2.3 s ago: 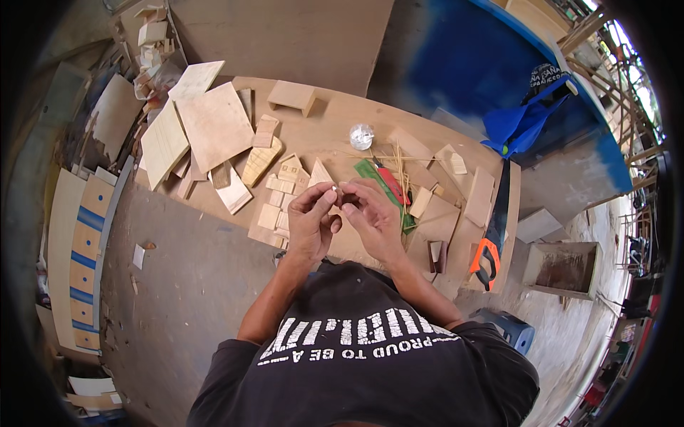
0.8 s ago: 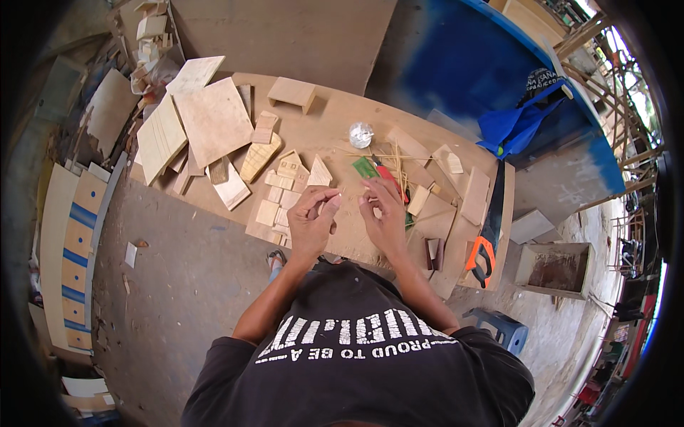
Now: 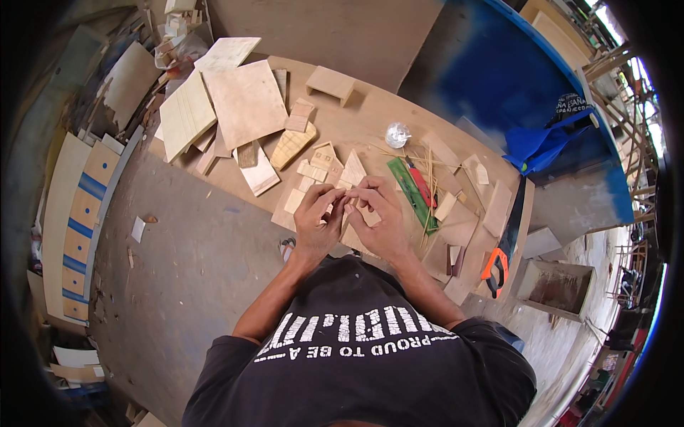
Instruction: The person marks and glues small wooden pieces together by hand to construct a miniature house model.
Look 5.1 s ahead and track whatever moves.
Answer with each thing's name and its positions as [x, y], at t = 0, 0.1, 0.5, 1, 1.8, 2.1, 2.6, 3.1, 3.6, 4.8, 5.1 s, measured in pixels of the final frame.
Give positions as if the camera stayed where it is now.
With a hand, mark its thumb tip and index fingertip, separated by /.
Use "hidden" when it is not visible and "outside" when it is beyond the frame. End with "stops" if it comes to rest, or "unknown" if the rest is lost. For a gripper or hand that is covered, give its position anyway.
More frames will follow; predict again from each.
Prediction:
short glue applicator stick: [352, 196] [351, 196] [342, 202] [374, 164] [402, 131] stops
tiny wooden trim piece: [345, 193] [345, 193] [340, 206] [296, 210] [332, 202] [344, 207] [329, 239] [334, 258] [348, 260] [352, 268] [333, 258]
left hand: [344, 198]/[344, 188] [343, 199]/[343, 189] [336, 206]/[338, 203] [290, 208]/[300, 207] [329, 214]/[328, 204] [341, 214]/[342, 204] [324, 246]/[327, 237] [326, 260]/[331, 255] [341, 263]/[346, 259] [347, 263]/[348, 266] [326, 254]/[327, 258]
right hand: [351, 206]/[351, 194] [349, 210]/[350, 193] [342, 216]/[344, 192] [394, 140]/[396, 133] [352, 190]/[352, 186] [354, 211]/[356, 201] [334, 247]/[342, 238] [338, 265]/[346, 259] [352, 267]/[361, 260] [354, 278]/[369, 271] [334, 268]/[346, 255]

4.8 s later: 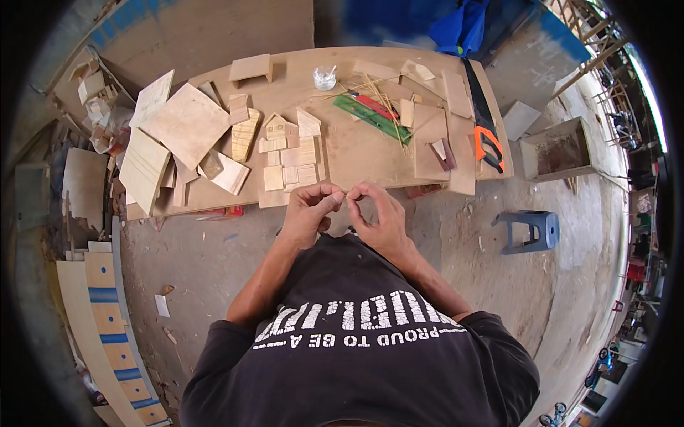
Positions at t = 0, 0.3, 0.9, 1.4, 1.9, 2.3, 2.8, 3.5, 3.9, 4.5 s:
tiny wooden trim piece: [345, 194] [323, 195] [298, 195] [299, 182] [300, 137] [298, 140] [297, 138] [303, 140] [301, 138] [297, 138]
left hand: [339, 194]/[341, 197] [315, 194]/[318, 199] [296, 194]/[301, 200] [282, 182]/[291, 185] [267, 197]/[267, 191] [268, 196]/[267, 189] [268, 202]/[263, 191] [263, 206]/[257, 196] stops
right hand: [353, 203]/[359, 184] [329, 204]/[333, 185] [303, 202]/[300, 193] [304, 184]/[303, 178] [303, 140]/[302, 139] stops

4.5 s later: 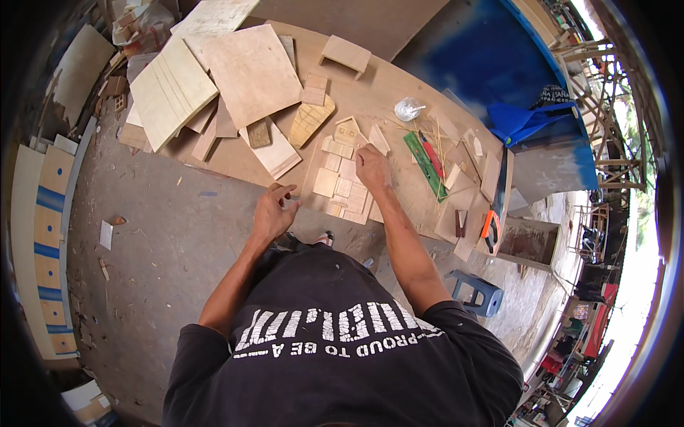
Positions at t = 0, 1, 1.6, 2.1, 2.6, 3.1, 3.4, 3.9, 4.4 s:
long thin bamboo stick: hidden hidden hidden hidden [405, 184] [382, 175] [382, 175] [382, 175] [378, 179]
left hand: [299, 204]/[295, 187] [282, 208]/[285, 197] [287, 215]/[287, 206] [300, 188]/[299, 177] [333, 162]/[337, 155] [338, 170]/[349, 155] [335, 170]/[347, 154] [335, 170]/[347, 154] [339, 174]/[352, 159]
right hand: [359, 155]/[359, 155] [414, 220]/[412, 227] [444, 191]/[447, 192] [451, 196]/[451, 197] [381, 169]/[377, 168] [364, 161]/[361, 160] stops

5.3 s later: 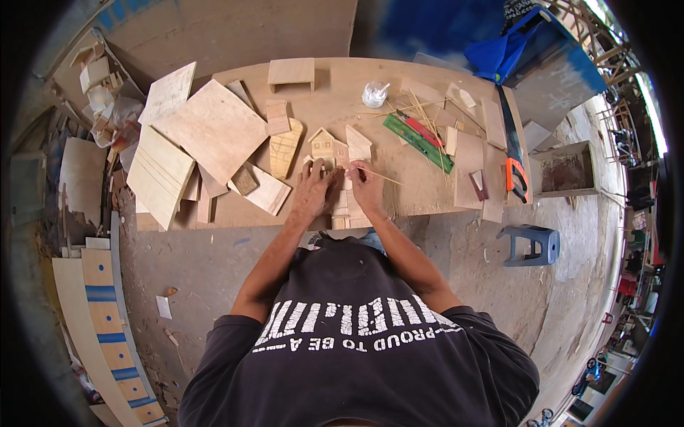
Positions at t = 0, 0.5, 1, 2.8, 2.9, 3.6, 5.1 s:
tiny wooden trim piece: hidden hidden hidden [391, 156] [391, 155] [348, 158] [348, 160]
left hand: [334, 184]/[340, 167] [333, 184]/[340, 168] [335, 184]/[340, 168] [364, 232]/[361, 234] [361, 233]/[359, 235] [304, 241]/[304, 243] [295, 249]/[297, 250]
right hand: [352, 166]/[350, 165] [351, 165]/[349, 164] [353, 165]/[351, 162] [393, 160]/[392, 156] [392, 159]/[390, 154] [352, 163]/[352, 159] [350, 164]/[349, 160]

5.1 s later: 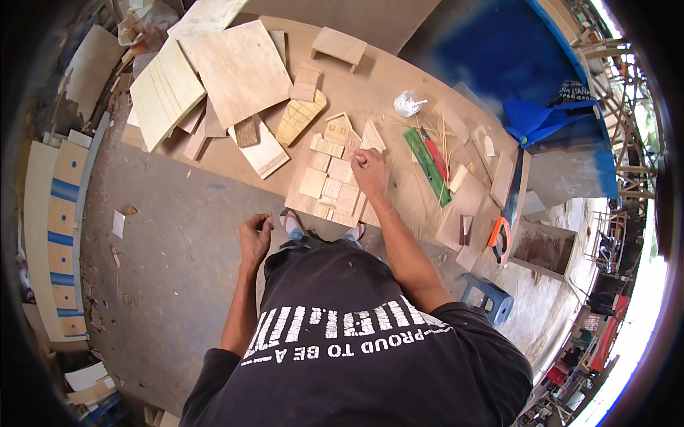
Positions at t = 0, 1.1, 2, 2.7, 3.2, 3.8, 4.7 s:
short glue applicator stick: [420, 102] [420, 102] [420, 102] [414, 103] [411, 104] [438, 128] [443, 138]
tiny wooden trim piece: [355, 154] [408, 191] [393, 171] [396, 109] [396, 107] [422, 122] [430, 131]
left hand: [270, 219]/[270, 220] [405, 194]/[404, 189] [391, 173]/[390, 171] [400, 113]/[397, 107] [399, 110]/[394, 103] [419, 128]/[414, 107] [427, 138]/[421, 116]
right hand: [355, 158]/[356, 154] [410, 193]/[407, 192] [558, 280]/[557, 268] [417, 104]/[419, 100] [414, 102]/[416, 101] [454, 136]/[451, 130] [456, 149]/[454, 141]

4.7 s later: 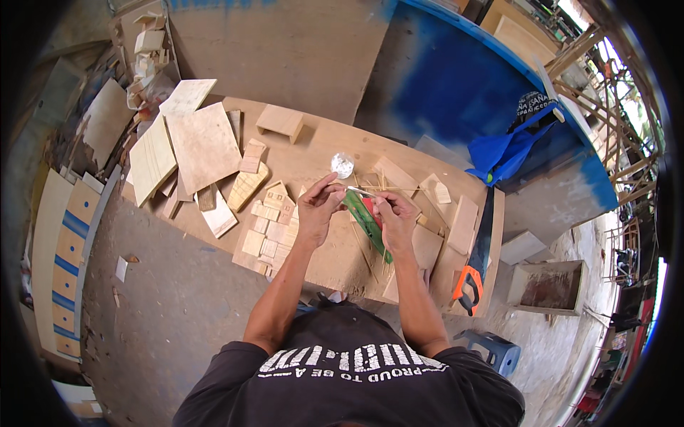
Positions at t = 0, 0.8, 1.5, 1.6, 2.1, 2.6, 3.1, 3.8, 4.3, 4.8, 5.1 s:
short glue applicator stick: [362, 191] [359, 193] [356, 165] [351, 164] stops
tiny wooden trim piece: [345, 187] [342, 188] [315, 193] [309, 197] [306, 202] [322, 207] [318, 216] [256, 244] [279, 239] hidden hidden
left hand: [340, 194]/[335, 174] [339, 192]/[333, 175] [308, 196]/[308, 187] [301, 198]/[303, 192] [293, 202]/[297, 200] [315, 210]/[322, 209] [310, 219]/[315, 217] [253, 242]/[255, 239] [252, 219]/[254, 218] [261, 236]/[263, 233] [256, 235]/[257, 232]
right hand: [376, 200]/[375, 193] [374, 203]/[372, 196] [365, 169]/[365, 167] [360, 166]/[360, 164] [321, 203]/[322, 195] [326, 215]/[325, 209] [325, 222]/[320, 221] [263, 249]/[258, 253] [279, 240]/[279, 239] [296, 223]/[298, 224] [297, 223]/[297, 224]

